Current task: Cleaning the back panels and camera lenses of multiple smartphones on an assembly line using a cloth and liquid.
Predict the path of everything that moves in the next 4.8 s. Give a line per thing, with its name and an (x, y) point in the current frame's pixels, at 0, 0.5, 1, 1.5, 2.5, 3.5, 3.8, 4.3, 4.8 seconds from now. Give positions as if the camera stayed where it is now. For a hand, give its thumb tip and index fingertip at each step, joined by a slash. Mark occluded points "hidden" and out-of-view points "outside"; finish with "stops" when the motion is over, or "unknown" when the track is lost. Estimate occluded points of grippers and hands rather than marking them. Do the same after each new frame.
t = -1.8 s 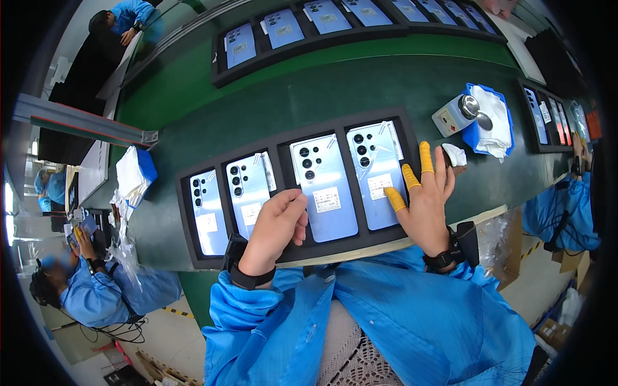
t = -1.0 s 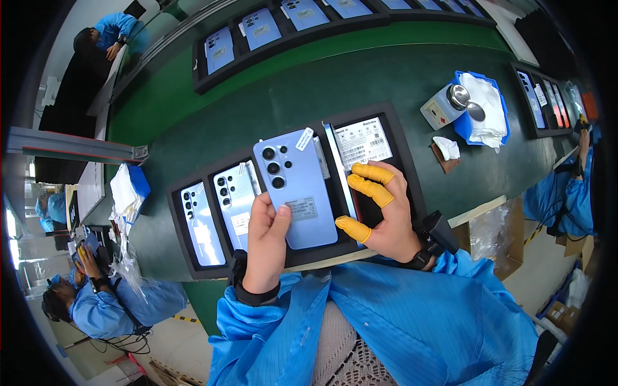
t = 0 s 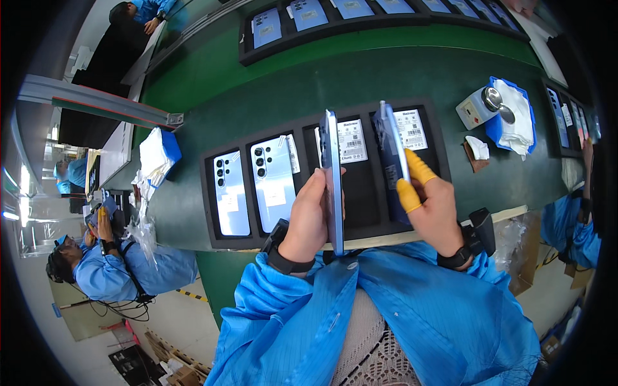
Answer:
light blue smartphone: (395, 162) (412, 139) (408, 132) (413, 159) (409, 171) (415, 175) (424, 190) (407, 139) (399, 143)
light blue smartphone: (333, 181) (335, 156) (327, 158) (329, 171) (349, 170) (317, 162) (320, 173) (336, 156) (326, 159)
left hand: (319, 170)/(340, 173) (304, 161)/(328, 149) (296, 163)/(318, 155) (321, 169)/(319, 154) (371, 201)/(331, 162) (319, 183)/(313, 163) (320, 190)/(313, 175) (323, 158)/(315, 133) (246, 196)/(233, 181)
right hand: (399, 183)/(406, 150) (451, 128)/(431, 126) (445, 123)/(426, 118) (428, 153)/(414, 136) (419, 163)/(409, 141) (415, 195)/(432, 165) (418, 206)/(433, 192) (418, 145)/(430, 108) (342, 203)/(334, 173)

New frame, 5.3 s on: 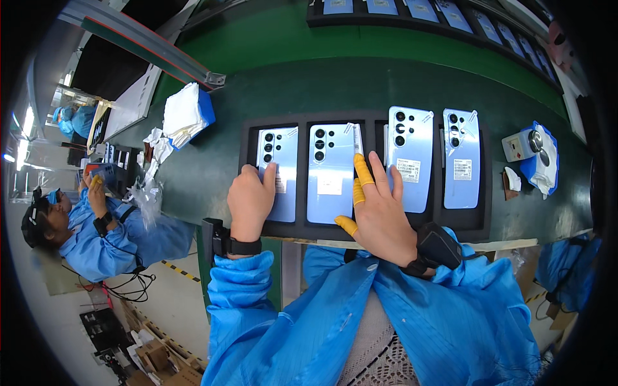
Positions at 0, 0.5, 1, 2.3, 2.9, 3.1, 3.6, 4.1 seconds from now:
light blue smartphone: (331, 174) (317, 169) (317, 171) (344, 166) (355, 162) (366, 167) (372, 181) (389, 164)
light blue smartphone: (277, 174) (277, 174) (260, 171) (267, 181) (268, 186) (275, 184) (281, 179) (266, 168)
left hand: (271, 166)/(254, 176) (283, 172)/(270, 178) (250, 175)/(256, 166) (249, 187)/(262, 166) (243, 192)/(258, 185) (273, 185)/(274, 168) (293, 181)/(288, 168) (259, 187)/(257, 178)
right hand: (341, 221)/(360, 196) (309, 232)/(330, 181) (311, 229)/(327, 184) (376, 147)/(350, 151) (386, 169)/(361, 148) (387, 156)/(365, 159) (387, 176)/(358, 168) (390, 185)/(391, 157)

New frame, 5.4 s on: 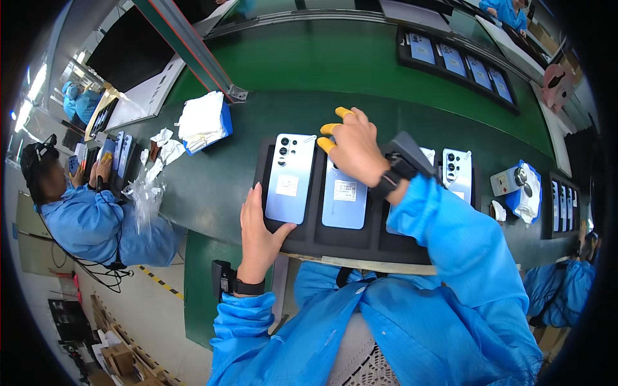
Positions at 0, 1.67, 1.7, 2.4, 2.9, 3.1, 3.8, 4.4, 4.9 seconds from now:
bunch of clear protective films: hidden (325, 277) (334, 282) (412, 202) (469, 203) (454, 193) (518, 290) (491, 303) hidden
left hand: (288, 226)/(259, 183) (332, 232)/(299, 182) (331, 232)/(298, 182) (384, 240)/(379, 186) (394, 239)/(383, 185) (418, 241)/(420, 188) (425, 235)/(424, 178) (415, 224)/(431, 180) (398, 258)/(400, 236)
right hand: (326, 142)/(326, 130) (360, 284)/(358, 285) (373, 269)/(372, 269) (427, 157)/(428, 154) (474, 165)/(474, 163) (462, 156)/(466, 149) (551, 276)/(556, 256) (498, 315)/(501, 314) (533, 264)/(541, 259)

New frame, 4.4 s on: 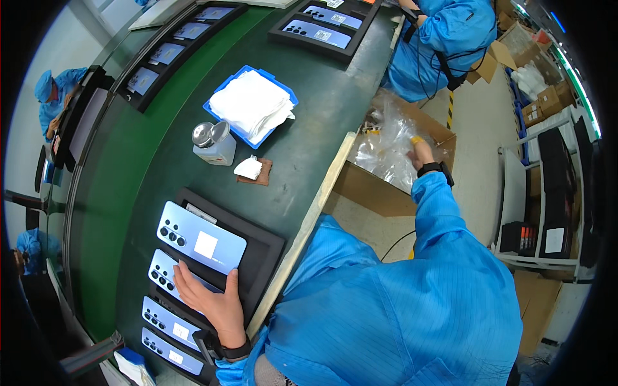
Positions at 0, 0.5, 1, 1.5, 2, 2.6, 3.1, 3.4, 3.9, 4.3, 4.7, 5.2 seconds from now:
small white cleaning cloth: (248, 168) (248, 168) (242, 182) (226, 271) (218, 283) (224, 276) (215, 276) (219, 277) (213, 124) (200, 159) (191, 237) (196, 240)
left hand: (228, 277)/(180, 263) (252, 309)/(227, 307) (250, 310)/(226, 306) (218, 286)/(225, 266) (213, 293)/(224, 280) (212, 286)/(219, 271) (209, 286)/(215, 276) (216, 290)/(222, 276) (264, 277)/(249, 264) (270, 272)/(246, 255) stops
right hand: (417, 139)/(418, 134) (350, 120)/(349, 104) (246, 181)/(239, 168) (221, 253)/(205, 253) (226, 279)/(201, 269) (230, 262)/(208, 254) (234, 269)/(214, 264) (237, 260)/(212, 260) (229, 119)/(221, 116) (215, 158)/(199, 153) (207, 233)/(194, 232) (211, 234)/(198, 231)

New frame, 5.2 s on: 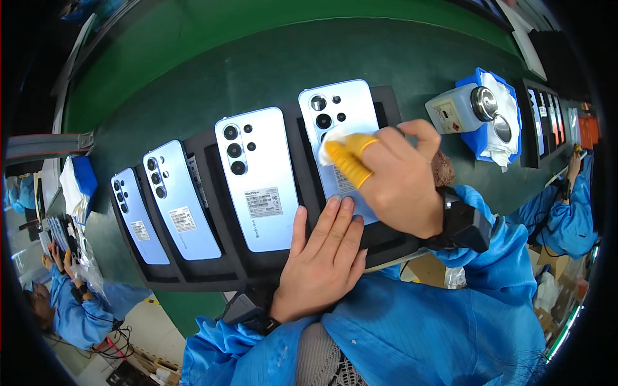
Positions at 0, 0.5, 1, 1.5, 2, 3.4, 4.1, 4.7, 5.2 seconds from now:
small white cleaning cloth: (329, 150) (319, 133) (336, 78) (339, 122) (331, 82) (345, 137) (387, 74) (362, 84) (481, 100)
left hand: (356, 252)/(355, 220) (355, 254)/(354, 222) (353, 255)/(354, 223) (354, 255)/(353, 224) (352, 253)/(353, 224) (355, 252)/(354, 224) (347, 252)/(350, 224) (341, 253)/(346, 224) (349, 249)/(353, 220)
right hand: (358, 166)/(348, 147) (353, 148)/(348, 138) (354, 108)/(356, 111) (365, 151)/(362, 150) (353, 104)/(348, 100) (370, 148)/(355, 137) (395, 101)/(394, 96) (379, 121)/(378, 119) (485, 146)/(485, 131)

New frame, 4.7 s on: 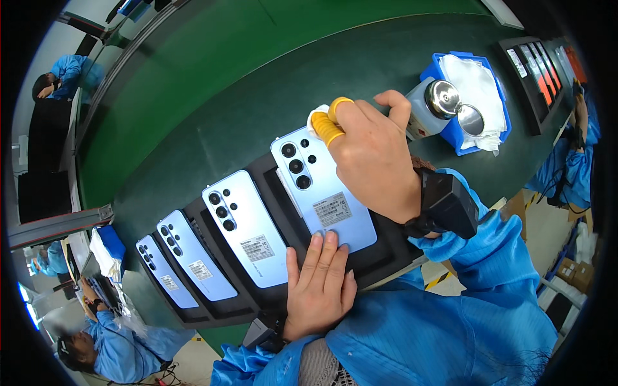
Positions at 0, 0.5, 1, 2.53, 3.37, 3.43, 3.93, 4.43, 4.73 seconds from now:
small white cleaning cloth: (318, 119) (443, 94) (364, 121) (225, 197) (214, 183) (224, 177) (257, 146) (248, 160) (246, 159)
left hand: (343, 275)/(341, 250) (348, 271)/(346, 245) (316, 288)/(309, 271) (291, 284)/(281, 267) stops
right hand: (343, 150)/(343, 148) (459, 145)/(454, 128) (403, 148)/(389, 132) (249, 204)/(248, 201) (240, 193)/(229, 186) (251, 193)/(241, 186) (275, 172)/(272, 170) (274, 189)/(277, 188) (270, 179)/(273, 176)

